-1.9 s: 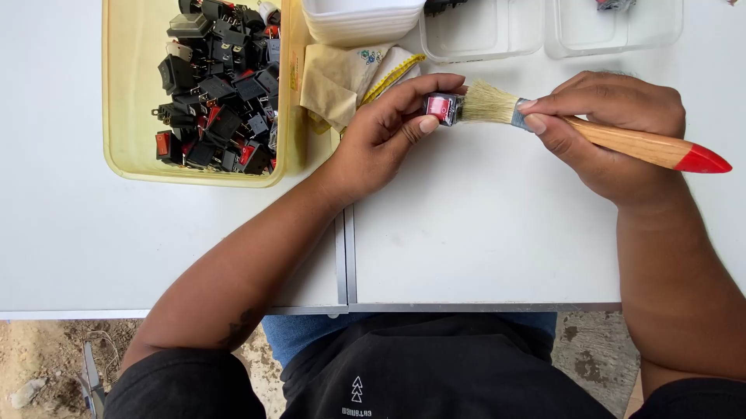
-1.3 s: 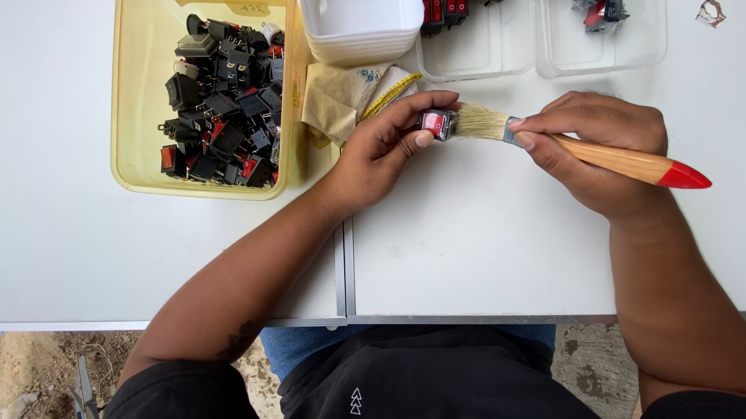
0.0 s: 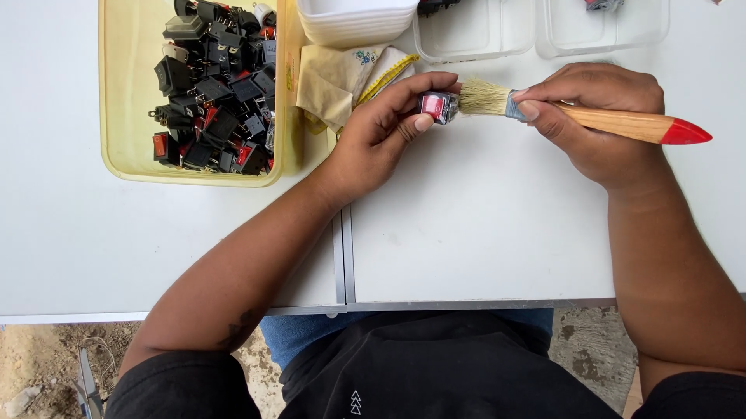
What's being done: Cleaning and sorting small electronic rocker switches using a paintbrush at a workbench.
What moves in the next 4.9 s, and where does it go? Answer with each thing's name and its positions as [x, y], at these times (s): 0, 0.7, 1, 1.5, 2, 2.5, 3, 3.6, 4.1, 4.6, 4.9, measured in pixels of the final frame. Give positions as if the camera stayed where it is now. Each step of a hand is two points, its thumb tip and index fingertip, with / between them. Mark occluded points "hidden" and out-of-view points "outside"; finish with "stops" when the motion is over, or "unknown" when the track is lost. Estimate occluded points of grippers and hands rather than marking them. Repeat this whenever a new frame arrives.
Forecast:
wooden paintbrush with red tip: [585, 116] [589, 117] [587, 126] [583, 149] [584, 115] [577, 152] [583, 132] [582, 138] [576, 122] [568, 155] [571, 145]
right hand: [521, 101]/[522, 101] [526, 95]/[527, 93] [525, 106]/[526, 104] [519, 139]/[516, 129] [522, 98]/[522, 95] [515, 148]/[512, 135] [520, 119]/[515, 112] [520, 129]/[516, 120] [518, 107]/[518, 102] [506, 149]/[503, 136] [510, 134]/[507, 126]

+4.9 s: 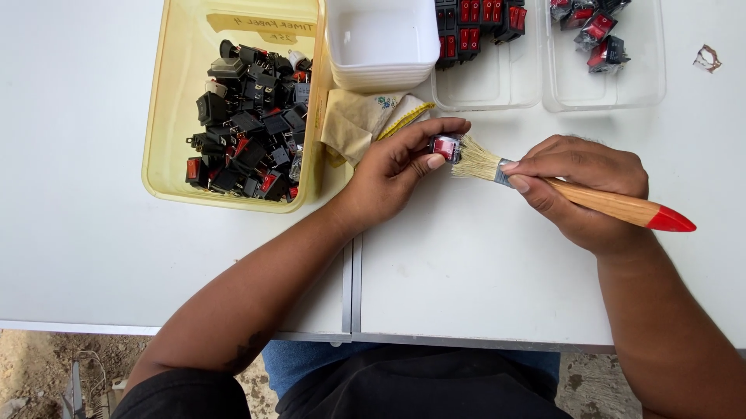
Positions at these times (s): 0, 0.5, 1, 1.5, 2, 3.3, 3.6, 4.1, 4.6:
wooden paintbrush with red tip: [574, 192] [583, 174] [576, 179] [575, 181] [571, 195] [570, 189] [581, 172] [578, 171] [578, 192]
right hand: [517, 178]/[514, 171] [527, 155]/[528, 149] [521, 161]/[519, 155] [516, 161]/[517, 157] [515, 184]/[515, 175] [513, 173]/[514, 168] [528, 159]/[526, 153] [522, 152]/[521, 151] [523, 183]/[522, 173]

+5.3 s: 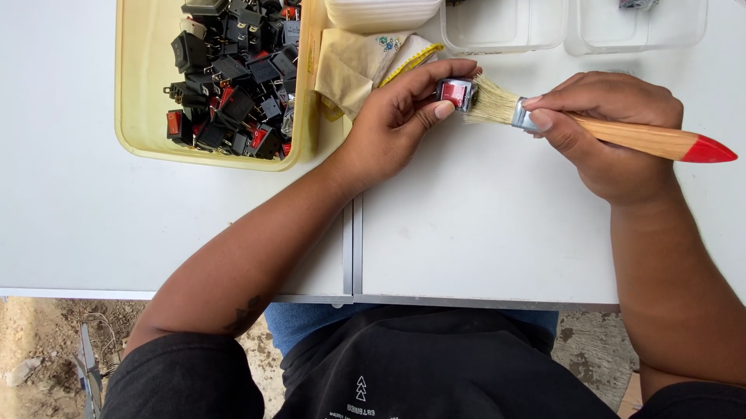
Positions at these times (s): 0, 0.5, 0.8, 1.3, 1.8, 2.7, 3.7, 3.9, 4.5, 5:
wooden paintbrush with red tip: [601, 129] [607, 127] [597, 128] [614, 125] [602, 135] [585, 127] [604, 131] [610, 107] [603, 128] [593, 115]
right hand: [533, 108]/[533, 105] [541, 107]/[542, 102] [529, 104]/[528, 101] [558, 112]/[554, 103] [545, 125]/[542, 113] [522, 107]/[523, 103] [549, 120]/[544, 108] [555, 90]/[551, 83] [541, 115]/[536, 106] [530, 98]/[527, 91]

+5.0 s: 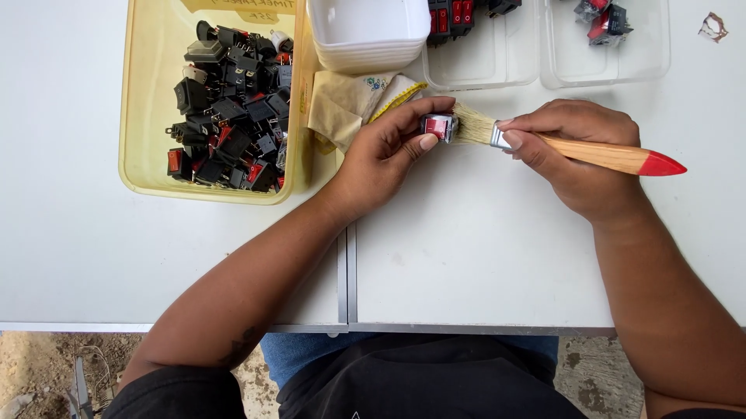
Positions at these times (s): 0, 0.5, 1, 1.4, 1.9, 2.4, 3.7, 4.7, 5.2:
wooden paintbrush with red tip: [569, 148] [582, 155] [574, 147] [564, 137] [593, 153] [567, 146] [583, 154] [576, 148] [574, 143]
right hand: [509, 133]/[506, 127] [526, 143]/[521, 137] [515, 131]/[514, 126] [508, 124]/[508, 121] [554, 148]/[545, 137] [507, 134]/[509, 128] [528, 145]/[525, 135] [518, 136]/[517, 129] [514, 129]/[513, 126]

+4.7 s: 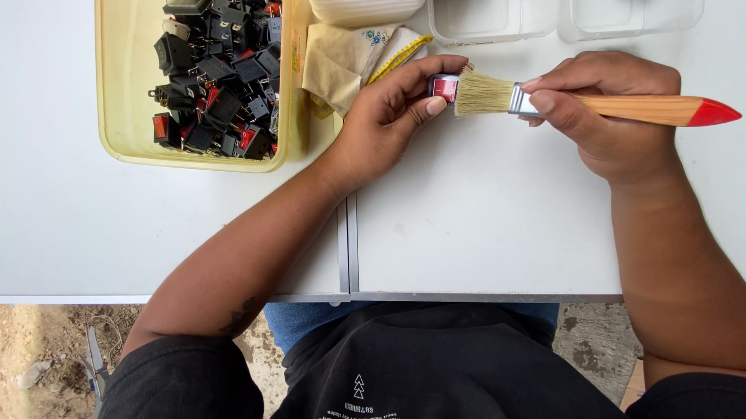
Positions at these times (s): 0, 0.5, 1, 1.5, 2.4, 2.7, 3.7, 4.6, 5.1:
wooden paintbrush with red tip: [598, 105] [595, 99] [591, 101] [581, 103] [605, 131] [597, 141] [600, 125] [602, 126] [604, 142]
left hand: [443, 99]/[459, 63] [442, 95]/[457, 59] [442, 98]/[458, 61] [443, 95]/[458, 54] [464, 137]/[448, 85] [463, 130]/[455, 71] [456, 125]/[458, 65] [453, 124]/[447, 65] [449, 123]/[448, 62]
right hand: [534, 92]/[532, 84] [530, 84]/[528, 80] [522, 81]/[526, 77] [518, 79]/[520, 79] [536, 120]/[537, 108] [530, 119]/[536, 98] [533, 108]/[554, 77] [535, 112]/[542, 83] [531, 152]/[529, 119]

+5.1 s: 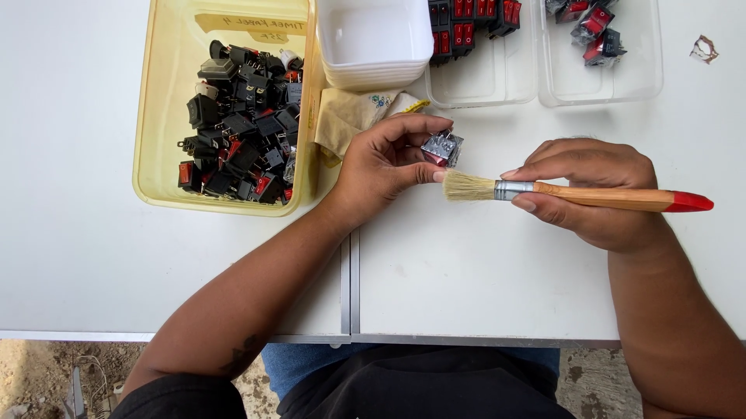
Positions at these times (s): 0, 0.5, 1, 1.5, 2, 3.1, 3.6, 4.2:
red and black rocker switch: [442, 148] [444, 149] [449, 144] [448, 144] [451, 151] [458, 161] [451, 147] [452, 149]
wooden paintbrush with red tip: [578, 196] [563, 195] [610, 165] [568, 188] [588, 159] [586, 156] [567, 181] [568, 176]
left hand: [443, 175]/[442, 124] [447, 176]/[450, 132] [444, 163]/[447, 107] [435, 157]/[444, 100] [438, 163]/[447, 104] [444, 171]/[457, 112] [436, 158]/[458, 124] [437, 161]/[459, 127]
right hand: [516, 203]/[513, 174] [502, 201]/[499, 173] [547, 151]/[554, 130] [512, 193]/[507, 168] [532, 145]/[539, 127] [530, 135]/[538, 120] [513, 178]/[504, 163] [505, 165]/[505, 148]

